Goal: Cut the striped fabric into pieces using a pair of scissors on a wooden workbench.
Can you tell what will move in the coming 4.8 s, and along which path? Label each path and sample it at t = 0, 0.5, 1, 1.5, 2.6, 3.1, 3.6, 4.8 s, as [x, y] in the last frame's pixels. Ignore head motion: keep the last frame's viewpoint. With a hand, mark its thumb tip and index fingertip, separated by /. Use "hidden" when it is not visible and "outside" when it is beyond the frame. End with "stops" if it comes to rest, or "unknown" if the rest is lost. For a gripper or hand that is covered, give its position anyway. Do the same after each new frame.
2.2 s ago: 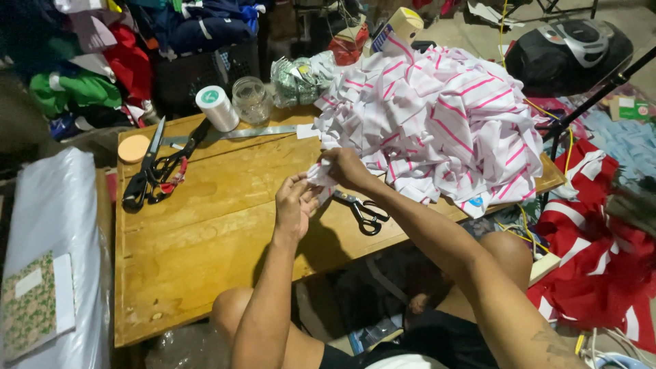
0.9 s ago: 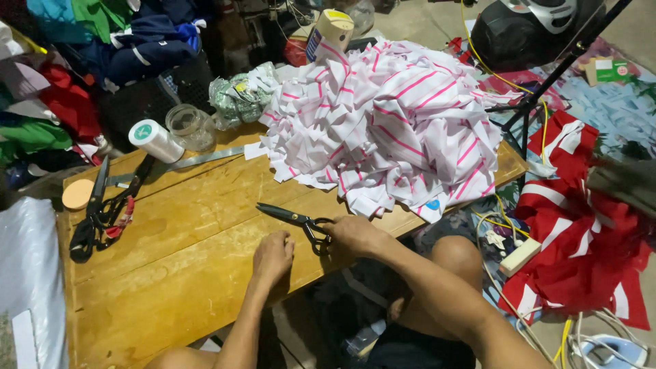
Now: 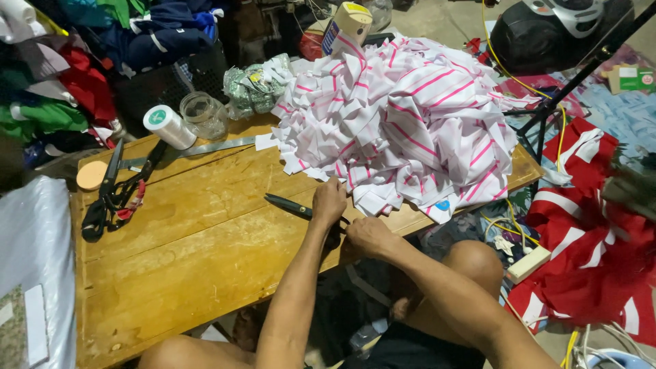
large pink-striped white fabric panel: [371, 193] [368, 185] [346, 160] [300, 157] [259, 232] [269, 231] [262, 230] [258, 248]
crumpled pink-striped white fabric piece: hidden hidden hidden [382, 171] [351, 174] [359, 178] [393, 163] [391, 172]
left hand: [344, 189]/[341, 192] [340, 174]/[345, 180] [316, 131]/[323, 141] [187, 129]/[199, 132] [142, 230]/[148, 241] [284, 253]/[278, 236] [248, 245]/[249, 242] [268, 220]/[269, 225]
right hand: [348, 243]/[356, 237] [356, 233]/[362, 226] [353, 197]/[352, 190] [406, 146]/[397, 151] [364, 187]/[348, 169] [386, 148]/[385, 151] [373, 195]/[376, 186] [343, 226]/[339, 220]

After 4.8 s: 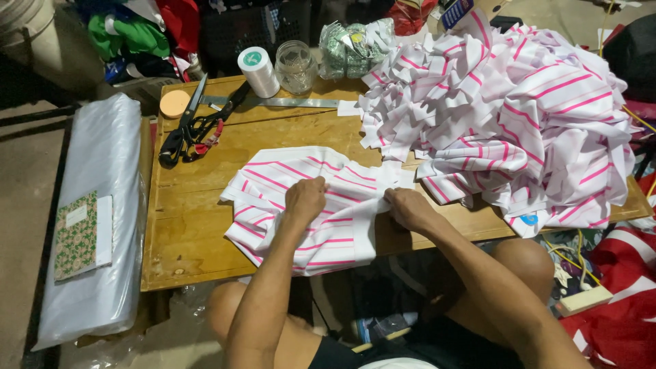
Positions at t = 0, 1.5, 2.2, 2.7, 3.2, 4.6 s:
large pink-striped white fabric panel: [308, 210] [333, 204] [294, 221] [278, 210] [268, 216] [285, 217]
left hand: [325, 185]/[322, 190] [276, 224]/[278, 221] [335, 213]/[337, 206] [303, 205]/[293, 177] [307, 195]/[295, 173] [293, 191]/[268, 175]
right hand: [393, 210]/[390, 203] [460, 134]/[460, 130] [359, 169]/[360, 159] [328, 261]/[320, 252] [354, 194]/[358, 184] [381, 204]/[378, 199]

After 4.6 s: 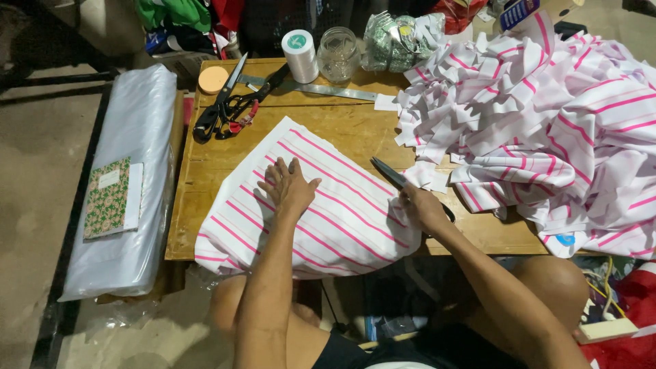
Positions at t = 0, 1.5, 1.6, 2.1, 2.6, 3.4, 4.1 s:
black tailor's scissors: [410, 189] [410, 189] [410, 189] [410, 189] [415, 189] [468, 241] [453, 240]
large pink-striped white fabric panel: [305, 205] [295, 196] [292, 195] [288, 195] [291, 192] [291, 198] [291, 192]
left hand: [317, 180]/[294, 161] [292, 159]/[269, 144] [287, 152]/[263, 137] [315, 153]/[302, 138] [384, 210]/[360, 184] [387, 214]/[363, 188] [388, 216]/[364, 189]
right hand: [403, 204]/[401, 199] [375, 241]/[368, 217] [375, 242]/[363, 212] [374, 240]/[368, 216] [427, 217]/[429, 200] [470, 260]/[485, 270] [448, 254]/[466, 261]

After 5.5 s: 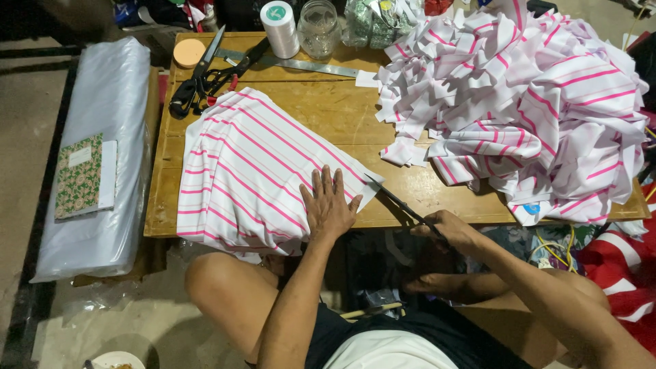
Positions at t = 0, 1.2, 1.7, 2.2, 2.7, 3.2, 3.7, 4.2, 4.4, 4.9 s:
black tailor's scissors: [414, 214] [400, 204] [393, 198] [384, 191] [374, 183] [367, 177] [360, 172] [354, 170] stops
left hand: [362, 195]/[338, 171] [365, 204]/[342, 171] [366, 205]/[344, 171] [366, 206]/[345, 171] [364, 207]/[345, 172] [357, 210]/[346, 173] stops
right hand: [412, 232]/[427, 240] [400, 224]/[416, 230] [390, 216]/[405, 223] [383, 207]/[395, 214] [374, 199]/[388, 206] [367, 191]/[381, 199] [371, 189]/[370, 197] [371, 184]/[363, 191] [372, 186]/[369, 193] [365, 182]/[362, 188]

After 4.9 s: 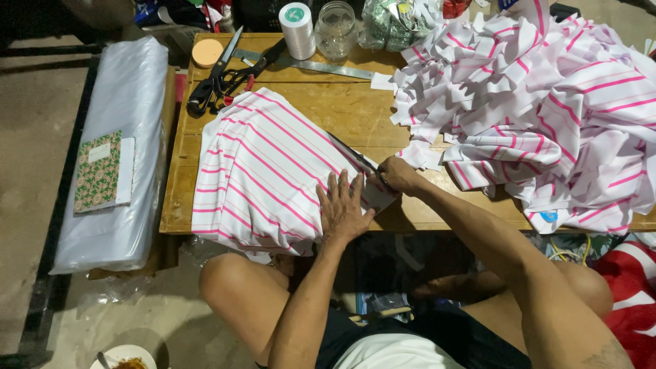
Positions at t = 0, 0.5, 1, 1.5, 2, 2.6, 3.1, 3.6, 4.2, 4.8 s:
black tailor's scissors: [366, 164] [361, 160] [390, 144] [391, 163] [428, 179] [426, 208] [407, 206] [401, 204] [401, 205] [394, 199]
large pink-striped white fabric panel: [277, 174] [279, 174] [282, 176] [293, 191] [313, 194] [307, 196] stops
left hand: [373, 212]/[361, 174] [376, 210]/[358, 182] [379, 209]/[363, 181] [329, 176]/[304, 156] [332, 177]/[300, 153] [343, 186]/[311, 156] stops
right hand: [378, 181]/[375, 187] [374, 175]/[368, 183] [391, 171]/[395, 169] [407, 187]/[409, 183] [450, 203]/[448, 199] [431, 227]/[447, 231] [406, 219]/[423, 226] [400, 218]/[421, 229] [400, 222]/[423, 232] [397, 221]/[414, 226]

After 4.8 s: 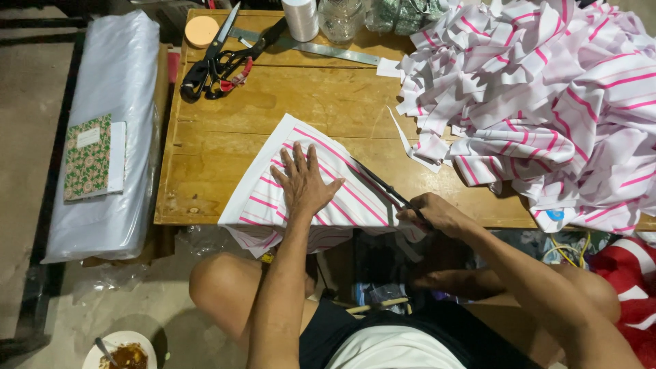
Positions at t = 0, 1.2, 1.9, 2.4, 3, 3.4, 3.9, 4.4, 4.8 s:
black tailor's scissors: [396, 195] [389, 188] [377, 177] [369, 171] [363, 166] [355, 160] [350, 158] [350, 157] [344, 150]
right hand: [398, 218]/[416, 223] [392, 204]/[405, 210] [379, 196]/[393, 201] [374, 190]/[386, 196] [369, 183]/[383, 190] [357, 176]/[372, 183] [359, 175]/[368, 180] [361, 175]/[368, 183] [358, 164]/[359, 173]

